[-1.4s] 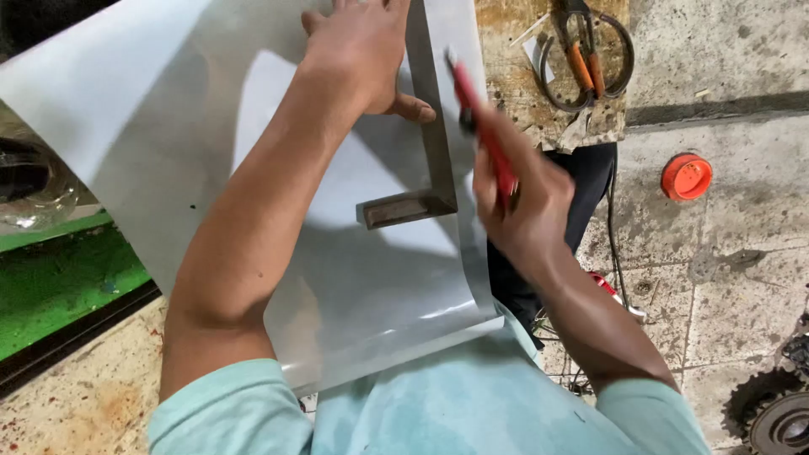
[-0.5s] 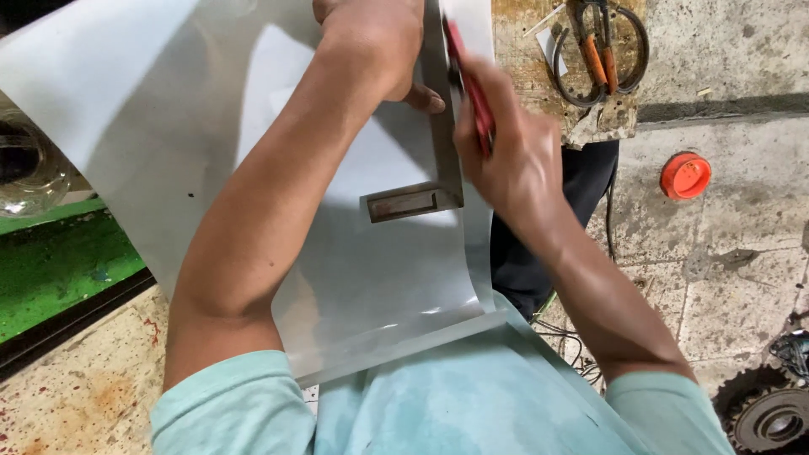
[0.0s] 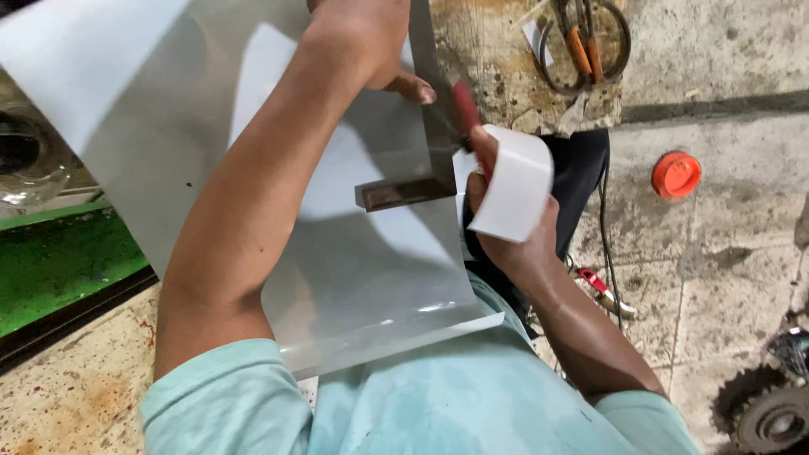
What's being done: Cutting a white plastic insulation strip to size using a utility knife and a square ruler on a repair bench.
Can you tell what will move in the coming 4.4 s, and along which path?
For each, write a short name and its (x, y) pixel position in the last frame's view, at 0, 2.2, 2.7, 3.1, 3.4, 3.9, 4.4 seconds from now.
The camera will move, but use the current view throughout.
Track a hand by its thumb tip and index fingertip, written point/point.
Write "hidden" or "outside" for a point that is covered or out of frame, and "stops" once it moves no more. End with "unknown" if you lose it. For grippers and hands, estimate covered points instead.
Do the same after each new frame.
large white plastic sheet: (291, 190) hidden (433, 60) (745, 180) (744, 317) (563, 335) (563, 335)
long white plastic strip: (512, 181) (493, 183) (597, 31) (623, 140) (491, 249) (391, 275) (347, 139)
red utility knife: (471, 124) (489, 1) (552, 64) (794, 208) (707, 339) (578, 316) (554, 279)
metal square ruler: (436, 126) (491, 50) stops
right hand: (478, 181)/(479, 136) (467, 28)/outside (568, 93)/(540, 18) (798, 213)/(781, 215) (668, 314)/(725, 334) (572, 308)/(577, 312) unknown

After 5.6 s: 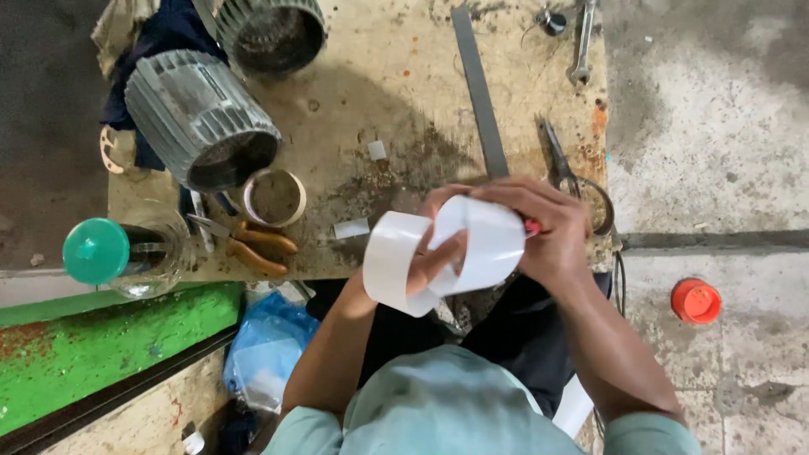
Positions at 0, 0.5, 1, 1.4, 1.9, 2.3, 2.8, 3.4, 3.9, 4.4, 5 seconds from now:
long white plastic strip: (442, 250) (599, 156) (364, 88) (368, 133) (405, 143) (437, 146) (543, 221) (727, 153) (538, 134) (590, 171) (589, 167)
red utility knife: (531, 227) (694, 133) (527, 120) (473, 178) (533, 122) (572, 220) outside (802, 318) (581, 233) (728, 171) (414, 160)
metal square ruler: (483, 107) (483, 107) (483, 107) (477, 99) (509, 57) (510, 79) stops
left hand: (465, 236)/(468, 187) (434, 291)/(443, 295) (372, 264)/(353, 217) (406, 247)/(403, 201) (499, 264)/(464, 177) (523, 227)/(490, 158) (344, 93)/(306, 48) (582, 300)/(616, 261) (486, 207)/(492, 198) (446, 219)/(435, 193) (427, 215)/(443, 201)
right hand: (485, 209)/(480, 179) (749, 70)/(739, 65) (512, 124)/(503, 112) (478, 180)/(466, 158) (543, 109)/(510, 97) (533, 232)/(533, 202) (749, 325)/(748, 301) (752, 289)/outside (540, 221)/(537, 219) (698, 146)/(701, 152) (440, 148)/(419, 148)

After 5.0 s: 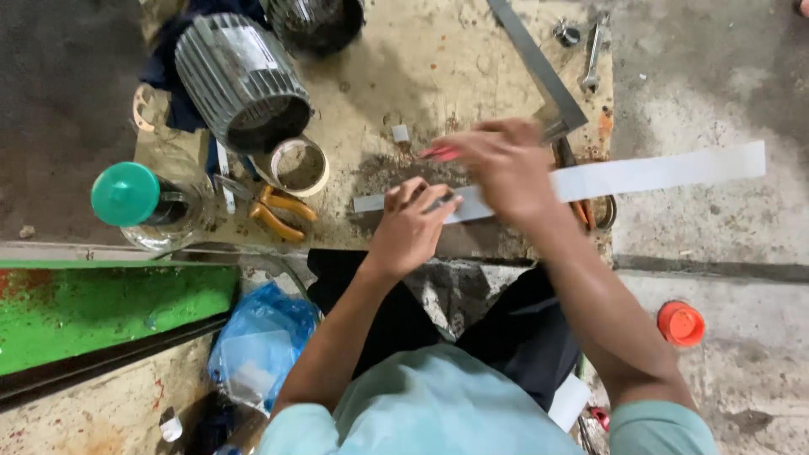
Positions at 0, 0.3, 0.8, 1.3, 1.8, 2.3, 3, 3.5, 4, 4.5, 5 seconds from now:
long white plastic strip: (600, 178) (601, 174) (521, 182) (561, 173) (564, 205) (569, 202) (553, 201) (540, 212) (527, 197) (567, 183) (575, 167)
red utility knife: (442, 152) (350, 166) (339, 135) stops
metal square ruler: (544, 70) (544, 70) (544, 70) (544, 70) (544, 70) (544, 70) (544, 70) (442, 54) (422, 93) stops
orange-handled scissors: (578, 196) (578, 196) (578, 196) (578, 196) (597, 159) (757, 96) (585, 162) (582, 180) (577, 142) (571, 141) (546, 139)
left hand: (441, 211)/(458, 199) (439, 214)/(443, 213) (430, 205)/(438, 193) (421, 208)/(429, 189) (422, 205)/(425, 192) (423, 208)/(424, 194) (430, 214)/(430, 200) (434, 215)/(434, 201) (428, 220)/(429, 203) (433, 229)/(430, 199) (377, 189)/(370, 166)
right hand: (467, 144)/(446, 142) (360, 153)/(339, 155) (504, 204)/(499, 172) (550, 148)/(588, 84) (598, 183)/(590, 146) (749, 94)/(801, 69) (568, 143)/(576, 98) (461, 144)/(448, 118) (528, 182)/(580, 145) (531, 175)/(558, 142) (530, 185)/(541, 151)

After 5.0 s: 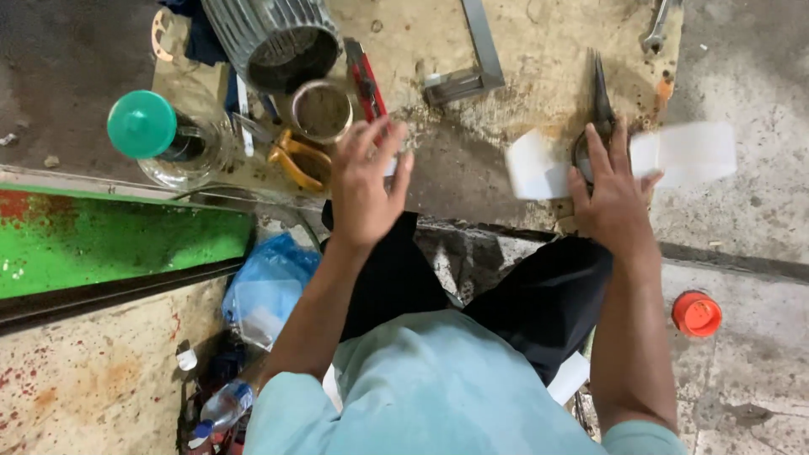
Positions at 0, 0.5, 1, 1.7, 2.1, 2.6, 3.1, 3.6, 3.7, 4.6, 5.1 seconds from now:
long white plastic strip: (626, 158) (610, 160) (600, 158) (613, 160) (608, 167) (603, 165) (598, 153) (591, 149) (588, 148) (582, 149) (578, 149)
small white rectangular plastic piece: (389, 166) (389, 166) (389, 166) (430, 193) (464, 167) (474, 164) (461, 169) stops
left hand: (410, 156)/(406, 130) (403, 152)/(407, 124) (356, 158)/(352, 135) (423, 197)/(424, 188) (464, 178)/(466, 161) (448, 193)/(447, 177) (452, 203)/(458, 187) (455, 211)/(456, 187) stops
right hand: (572, 171)/(590, 135) (502, 183)/(499, 149) (496, 181)/(502, 154) (487, 191)/(478, 177) (481, 189)/(478, 157) (476, 189)/(474, 167) (468, 191)/(465, 172) (463, 189)/(461, 176) stops

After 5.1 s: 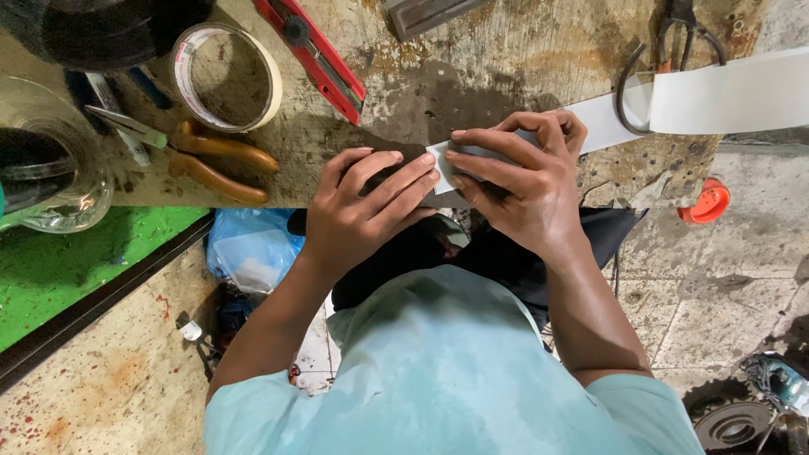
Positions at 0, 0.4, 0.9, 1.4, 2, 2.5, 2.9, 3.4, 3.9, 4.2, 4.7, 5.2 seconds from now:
long white plastic strip: (635, 111) (636, 111) (649, 118) (648, 117) (647, 112) (640, 108) (639, 114) (644, 111) (644, 111) (631, 118) (629, 104) (629, 91)
red utility knife: (315, 57) (315, 57) (315, 57) (315, 57) (315, 57) (295, 48) (341, 7) (531, 201) (496, 189) (492, 195) (485, 191) (502, 238)
small white rectangular plastic piece: (439, 158) (436, 158) (436, 159) (432, 154) (434, 157) (427, 159) (435, 149) (439, 148) (441, 142) (440, 148) (439, 134) (442, 138)
left hand: (438, 200)/(438, 171) (436, 197)/(433, 167) (416, 147)/(427, 84) (429, 164)/(423, 134) (428, 170)/(432, 147) (425, 164)/(404, 148) (430, 159)/(416, 138) (439, 152)/(426, 134) (422, 126)/(426, 133) (422, 115)/(425, 121) (437, 102)/(443, 88) (443, 103)/(458, 94)
right hand: (449, 168)/(445, 155) (449, 168)/(445, 156) (446, 176)/(442, 157) (443, 175)/(443, 157) (443, 176)/(441, 151) (264, 30)/(267, 5) (351, 36)/outside (514, 198)/(541, 119) (445, 171)/(489, 138) (443, 176)/(487, 137) (436, 174)/(483, 137) (451, 198)/(491, 175)

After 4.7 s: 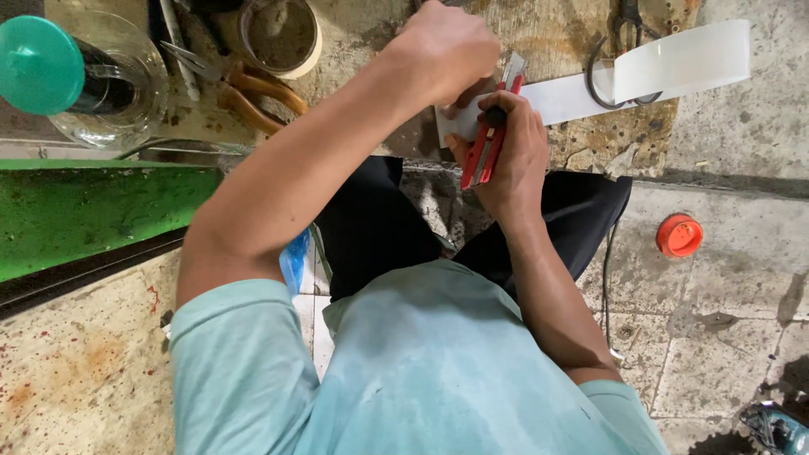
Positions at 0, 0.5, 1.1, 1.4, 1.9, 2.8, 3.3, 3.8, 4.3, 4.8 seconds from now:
red utility knife: (492, 126) (506, 165) (468, 175) (466, 175) (466, 178) (461, 179) (463, 186) (461, 184) (464, 200) (465, 207)
left hand: (447, 96)/(453, 85) (452, 97)/(465, 90) (452, 111)/(460, 93) stops
right hand: (446, 140)/(489, 101) (459, 154)/(493, 138) (438, 170)/(458, 124) (437, 173)/(456, 121) (438, 177)/(455, 123) (435, 175)/(451, 126) (433, 185)/(452, 131) (431, 183)/(452, 129) (435, 198)/(452, 142) (438, 204)/(454, 148)

